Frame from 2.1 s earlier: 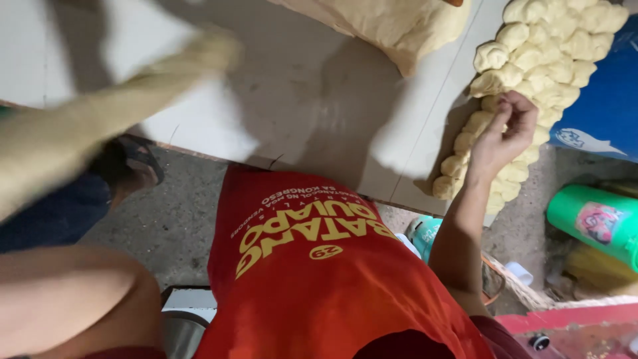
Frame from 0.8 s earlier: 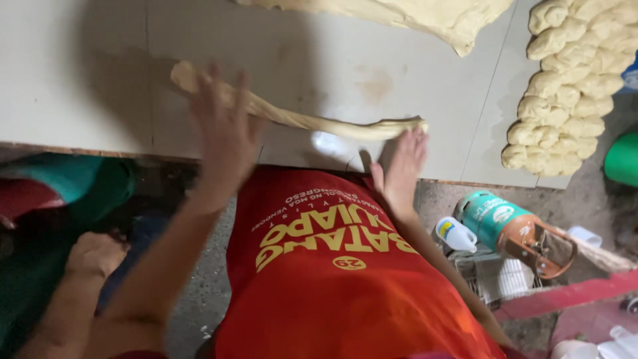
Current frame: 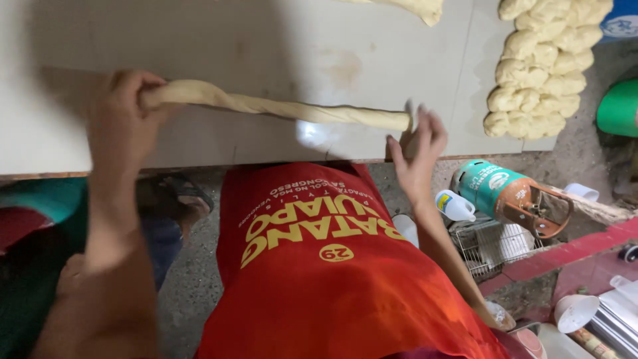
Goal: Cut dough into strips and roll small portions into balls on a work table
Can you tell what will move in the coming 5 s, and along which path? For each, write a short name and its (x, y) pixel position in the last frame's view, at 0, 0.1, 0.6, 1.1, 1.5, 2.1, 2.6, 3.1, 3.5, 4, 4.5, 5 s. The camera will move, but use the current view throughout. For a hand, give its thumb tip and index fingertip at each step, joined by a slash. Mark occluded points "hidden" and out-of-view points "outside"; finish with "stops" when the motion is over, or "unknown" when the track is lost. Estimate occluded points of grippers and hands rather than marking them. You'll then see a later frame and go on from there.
thin dough rope: (279, 108) (295, 110) (341, 91) (347, 120) (330, 130) (325, 135) (319, 132) (353, 135) (417, 123) (396, 79) (416, 99) (444, 118)
dough ball: hidden hidden hidden hidden hidden hidden hidden (415, 93) (471, 33) hidden hidden hidden
left hand: (178, 108)/(163, 87) (220, 129)/(204, 102) (312, 109)/(297, 90) (489, 96)/(463, 125) (442, 109)/(435, 78) (447, 72)/(440, 25) (360, 100)/(344, 83) (396, 94)/(405, 80) (461, 104)/(449, 130) (393, 109)/(385, 50) (392, 88)/(388, 93) (420, 87)/(426, 113)
right hand: (390, 140)/(411, 112) (390, 133)/(411, 105) (462, 105)/(468, 87) (444, 135)/(473, 78) (445, 95)/(458, 91) (422, 97)/(421, 78) (406, 80)/(411, 56) (399, 114)/(406, 80) (454, 37)/(466, 20) (489, 75)/(506, 53) (423, 94)/(410, 61) (413, 94)/(429, 86)

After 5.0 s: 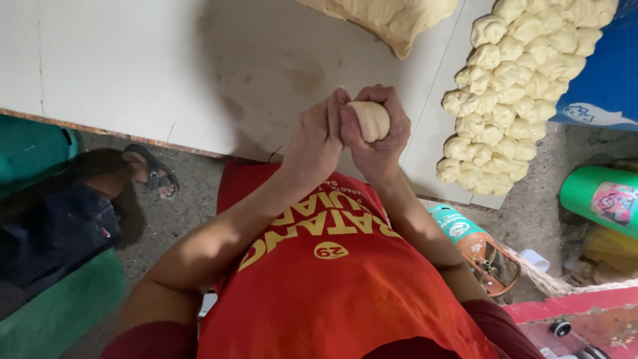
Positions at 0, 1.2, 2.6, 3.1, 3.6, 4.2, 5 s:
small dough lump: hidden hidden (272, 102) (310, 90) (310, 90) (361, 154) (441, 164)
dough ball: (370, 120) (447, 124) (447, 124) (447, 124) (464, 123) (466, 112) (466, 112)
dough ball: hidden hidden (388, 65) (476, 172) (451, 160) (458, 136) (458, 136)
left hand: (341, 98)/(350, 128) (334, 127)/(333, 103) (334, 105)/(318, 61) (378, 105)/(408, 91) (462, 110)/(456, 100) (371, 193)/(379, 126) (431, 142)/(441, 118)
right hand: (340, 105)/(357, 102) (309, 155)/(330, 81) (368, 73)/(412, 46) (476, 194)/(494, 187) (439, 181)/(477, 187) (367, 136)/(359, 118) (432, 182)/(440, 175)

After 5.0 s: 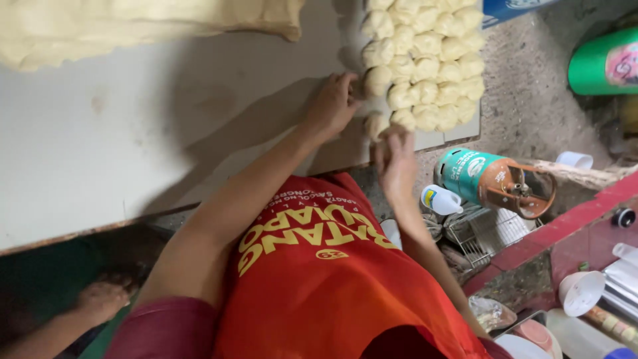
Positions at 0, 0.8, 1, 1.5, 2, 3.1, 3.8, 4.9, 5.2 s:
thick dough strip: hidden hidden hidden hidden hidden (198, 39) (190, 41) (170, 86) (137, 102)
wooden-handled knife: hidden hidden hidden outside outside outside outside outside (198, 8)
small dough lump: (376, 125) (386, 104) (376, 87) (252, 107) stops
left hand: (358, 107)/(357, 81) (306, 117)/(315, 112) (299, 142)/(304, 133) (213, 147)/(202, 126) (28, 25)/outside (180, 59)/(155, 47) (142, 32)/(113, 41) (66, 70)/(36, 77) (120, 152)/(94, 137)
right hand: (378, 144)/(382, 134) (396, 80)/(401, 69) (365, 87)/(366, 68) outside outside (304, 1)/outside (120, 2)/outside (61, 31)/(4, 32) (201, 30)/(148, 35)

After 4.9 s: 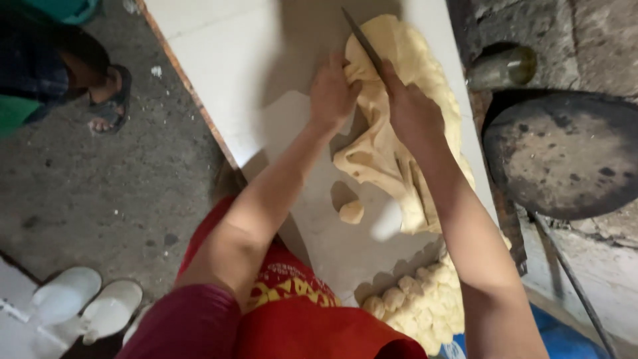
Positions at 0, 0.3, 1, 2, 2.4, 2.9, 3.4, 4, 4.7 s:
thick dough strip: (361, 155) (353, 143) (344, 122) (361, 141) (338, 156) (352, 170) (322, 150) (318, 82) (301, 87)
wooden-handled knife: (377, 62) (391, 140) (361, 94) (407, 187) (426, 175) (451, 158) stops
left hand: (354, 82)/(345, 63) (303, 128)/(312, 108) (326, 109)/(330, 99) (368, 198)/(377, 197) (331, 200)/(334, 191) (288, 155)/(304, 131) (280, 48)/(290, 52) (272, 37)/(289, 3) (252, 83)/(269, 60)
right hand: (395, 98)/(383, 61) (415, 182)/(406, 151) (380, 128)/(380, 103) (434, 227)/(434, 215) (483, 327)/(491, 332) (419, 196)/(439, 176) (396, 234)/(401, 224) (288, 98)/(349, 98) (251, 108)/(279, 103)

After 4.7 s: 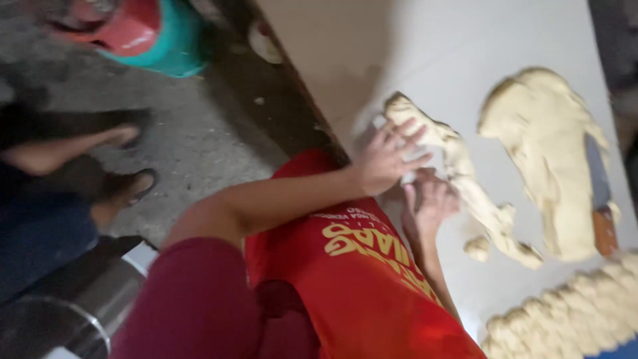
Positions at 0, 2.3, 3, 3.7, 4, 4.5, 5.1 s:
thick dough strip: (461, 175) (428, 182) (478, 147) (480, 144) (464, 159) (444, 163) (471, 168)
left hand: (417, 175)/(433, 156) (408, 156)/(435, 120) (412, 120)/(422, 80) (444, 52)/(456, 41) (436, 134)/(449, 105) (463, 197)/(476, 183) (513, 214)/(547, 199)
right hand: (402, 183)/(424, 174) (457, 178)/(468, 153) (407, 124)/(433, 82) (578, 169)/(595, 172) (447, 162)/(475, 149) (528, 248)/(541, 250) (506, 215)/(544, 223)

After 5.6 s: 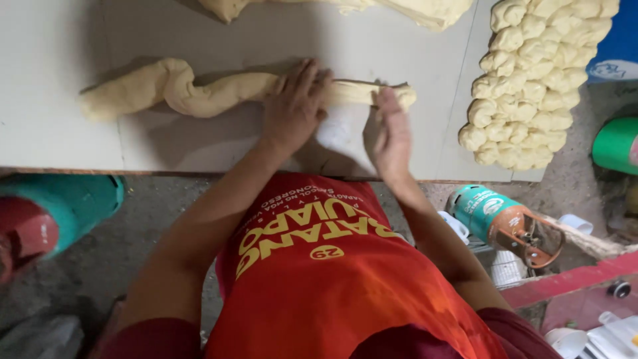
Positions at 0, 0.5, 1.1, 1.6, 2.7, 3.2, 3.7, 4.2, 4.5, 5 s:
thick dough strip: (244, 88) (263, 84) (261, 98) (289, 98) (300, 93) (318, 105) (294, 100) (298, 112) (285, 112) (300, 118)
dough ball: hidden hidden hidden hidden hidden hidden hidden hidden (440, 138) (430, 78)
left hand: (327, 113)/(330, 73) (351, 84)/(332, 45) (405, 95)/(395, 94) (379, 146)/(380, 133) (391, 138)/(398, 128) (399, 150)/(410, 139) (410, 129)/(416, 112) (431, 128)/(420, 117) (423, 127)/(412, 135) (441, 163)/(421, 191)
right hand: (386, 120)/(382, 100) (384, 52)/(419, 16) (393, 93)/(425, 50) (409, 158)/(420, 124) unknown

